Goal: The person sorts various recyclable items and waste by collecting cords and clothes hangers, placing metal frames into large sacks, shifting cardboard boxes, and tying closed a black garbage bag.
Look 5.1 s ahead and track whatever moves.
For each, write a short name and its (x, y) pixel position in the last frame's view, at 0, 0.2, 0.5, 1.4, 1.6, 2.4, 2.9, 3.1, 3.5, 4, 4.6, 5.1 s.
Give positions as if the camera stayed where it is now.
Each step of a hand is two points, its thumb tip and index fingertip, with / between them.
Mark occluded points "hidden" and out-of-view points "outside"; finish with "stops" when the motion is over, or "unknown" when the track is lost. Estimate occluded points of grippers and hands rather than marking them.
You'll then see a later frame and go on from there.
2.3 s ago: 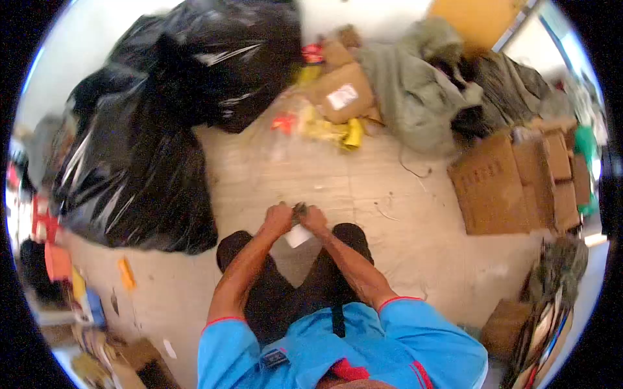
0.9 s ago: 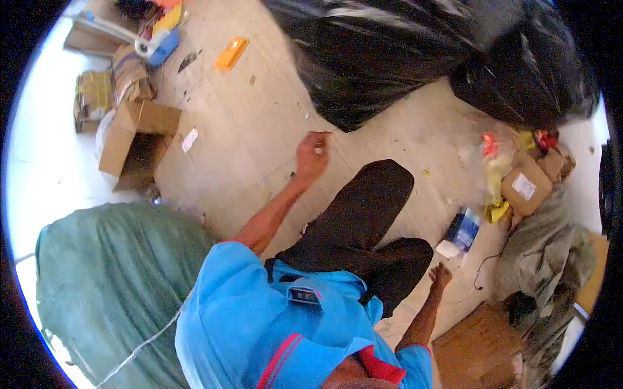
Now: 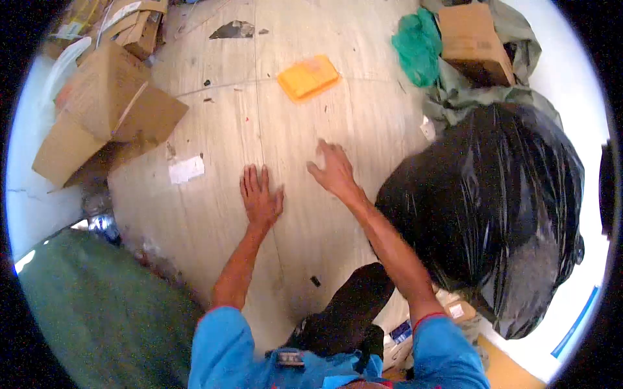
orange plastic case: (308, 78) (305, 74) (301, 77) (358, 279) (359, 308) (364, 305) (352, 304) (358, 296) (421, 287) (481, 353) (462, 359) (469, 347)
right hand: (311, 166)/(324, 140) (281, 94)/(295, 61) (283, 99)/(294, 65) (352, 315)/(355, 302) (350, 327)/(358, 317) (377, 319)/(378, 319) (372, 320)/(371, 317) (384, 326)/(380, 322) (394, 351)/(394, 348) (366, 349)/(362, 350) stops

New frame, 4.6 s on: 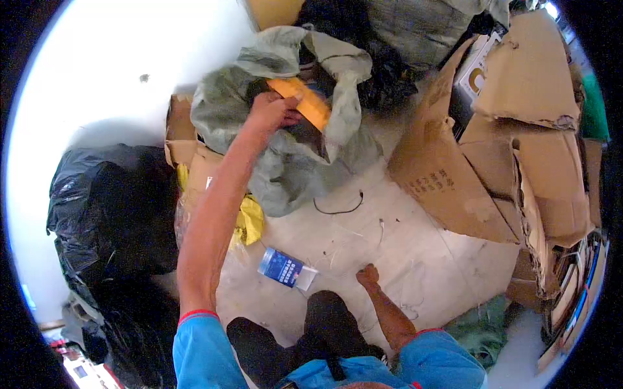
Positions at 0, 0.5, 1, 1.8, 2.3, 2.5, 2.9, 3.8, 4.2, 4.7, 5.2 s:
orange plastic case: (302, 101) (280, 84) hidden hidden hidden hidden hidden hidden hidden hidden hidden
small blue carton: (286, 269) (286, 269) (286, 269) (287, 267) (282, 257) (283, 261) (285, 266) stops
white cable: (358, 246) (358, 246) (358, 246) (358, 246) (358, 246) (358, 246) (358, 246) (350, 255) (335, 264) (271, 273) (261, 280)
short black cable: (339, 211) (339, 211) (339, 211) (339, 211) (339, 211) (339, 211) (339, 211) (339, 211) (339, 211) (339, 211) (329, 220)
bunch of wire hangers: (407, 292) (407, 292) (407, 292) (407, 292) (395, 286) (391, 280) (395, 282) (406, 276) (410, 265) (393, 274) (393, 274)
grey-green woven sack: (282, 122) (282, 120) (280, 168) stops
left hand: (299, 96)/(297, 102) (259, 76)/(258, 69) (263, 260)/(252, 260) (302, 281)/(288, 278) (290, 278)/(287, 276) (293, 282)/(286, 280) (296, 287)/(282, 279) (335, 281)/(333, 277) (334, 282)/(330, 274) (273, 291)/(271, 289) (255, 298)/(255, 296)
right hand: (358, 273)/(363, 272) (358, 272)/(365, 269) (359, 272)/(365, 271) (392, 293)/(392, 293) (391, 306)/(397, 312) (395, 301)/(398, 306) (400, 303)/(397, 306) (402, 300)/(401, 302) (411, 286)/(407, 288) (372, 286)/(380, 286) (326, 231)/(327, 227)

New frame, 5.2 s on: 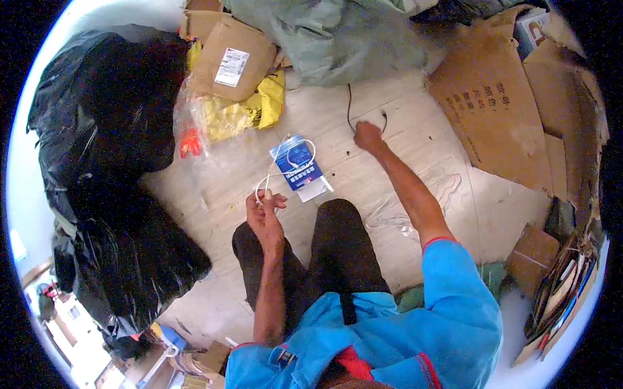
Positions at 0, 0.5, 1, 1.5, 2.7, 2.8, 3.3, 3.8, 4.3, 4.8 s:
white cable: (279, 169) (322, 222) (314, 270) (325, 306) (271, 270) (270, 268) (256, 269) (250, 270) (247, 272) (258, 267)
short black cable: (362, 124) (328, 229) (327, 271) (325, 313) (269, 264) (269, 260) (246, 259) (235, 259) (230, 264) (241, 254)
bunch of wire hangers: (414, 209) (414, 209) (414, 209) (414, 209) (419, 207) (419, 207) (413, 201) (432, 233) (421, 279) (458, 269)
left hand: (268, 194)/(268, 192) (313, 230)/(321, 229) (308, 286)/(313, 275) (303, 316)/(309, 307) (285, 281)/(292, 276) (285, 280)/(292, 273) (268, 269)/(279, 262) (254, 266)/(263, 257) (246, 269)/(257, 266) (259, 259)/(269, 252)
right hand: (357, 135)/(359, 131) (324, 262)/(328, 254) (327, 303)/(329, 290) (333, 321)/(336, 319) (410, 223)/(411, 230) (416, 220)/(419, 229) (417, 214)/(413, 222) (442, 236)/(440, 234) (434, 256)/(432, 261) (462, 252)/(464, 247)

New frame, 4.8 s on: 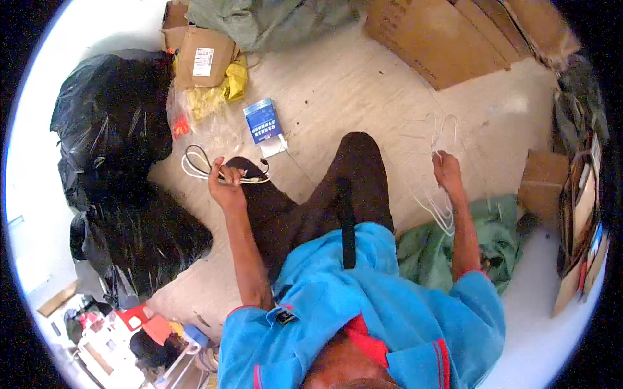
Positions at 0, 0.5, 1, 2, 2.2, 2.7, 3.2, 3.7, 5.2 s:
small blue carton: (264, 125) (264, 125) (258, 99) hidden hidden hidden hidden hidden hidden
white cable: (214, 173) (276, 149) (256, 120) hidden hidden hidden hidden hidden hidden
short black cable: (199, 159) (271, 149) (255, 86) hidden hidden hidden hidden hidden hidden
bunch of wire hangers: (436, 173) (409, 101) (449, 117) (483, 163) (514, 202) hidden (553, 329) hidden hidden
left hand: (216, 167)/(223, 162) (262, 141)/(266, 148) (253, 109)/(257, 112) unknown
right hand: (434, 154)/(436, 152) (412, 94)/(407, 99) (434, 98)/(430, 101) (464, 155)/(465, 166) (497, 180)/(492, 201) (546, 348)/(517, 373) (534, 324)/(520, 331) unknown

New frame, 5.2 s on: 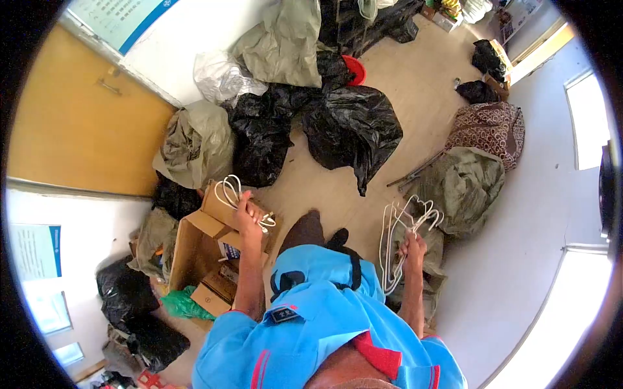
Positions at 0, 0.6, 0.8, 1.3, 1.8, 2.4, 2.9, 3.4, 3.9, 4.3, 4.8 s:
white cable: (237, 199) (233, 106) (239, 91) (271, 86) (351, 69) (362, 75) (348, 43) outside outside outside outside
bunch of wire hangers: (404, 236) (399, 158) (398, 144) (419, 110) (474, 110) (476, 111) (458, 38) outside outside outside outside
left hand: (241, 195)/(250, 192) (239, 104)/(245, 103) (242, 91)/(250, 91) (273, 85)/(281, 84) (354, 69)/(359, 70) (367, 74)/(368, 75) (352, 41)/(352, 43) outside outside outside outside
right hand: (410, 231)/(409, 236) (405, 153)/(403, 158) (403, 138)/(400, 142) (423, 102)/(421, 107) (477, 107)/(476, 110) (479, 107)/(478, 110) (459, 35)/(459, 39) outside outside outside outside

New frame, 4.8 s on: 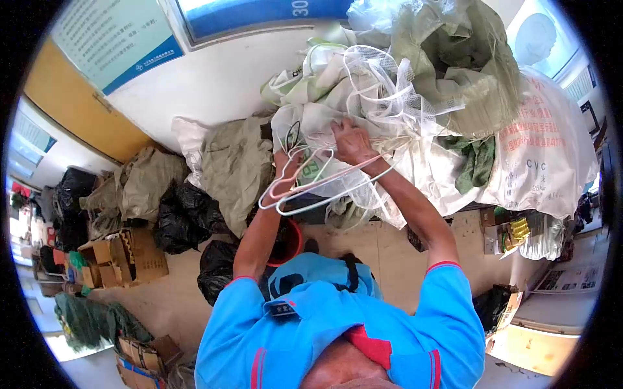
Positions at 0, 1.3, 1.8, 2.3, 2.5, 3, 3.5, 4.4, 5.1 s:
white cable: (291, 143) (309, 71) hidden hidden hidden hidden hidden (282, 107) (302, 180)
short black cable: (293, 134) hidden hidden hidden hidden hidden hidden (303, 121) (338, 181)
bunch of wire hangers: (321, 180) (458, 80) (491, 77) (477, 87) (481, 78) (474, 77) (472, 69) stops
bundle of white woven sacks: (355, 97) (377, 93) (409, 78) (400, 95) (401, 89) (399, 96) (397, 88) stops
white bag with green trim: (297, 78) (331, 60) (379, 37) (362, 43) (376, 39) (375, 40) (372, 39) (363, 58) (363, 58)
left hand: (301, 148)/(299, 146) (323, 88)/(313, 90) (379, 32)/(374, 33) (382, 56)/(374, 51) (389, 57)/(377, 49) (386, 69)/(377, 64) (369, 67)/(362, 64) (272, 94)/(275, 83) (291, 169)/(294, 153)
right hand: (331, 150)/(333, 125) (419, 101)/(427, 103) (451, 75)/(461, 83) (436, 81)/(445, 84) (435, 80)/(443, 83) (438, 92)/(444, 92) (438, 89)/(442, 87) stops

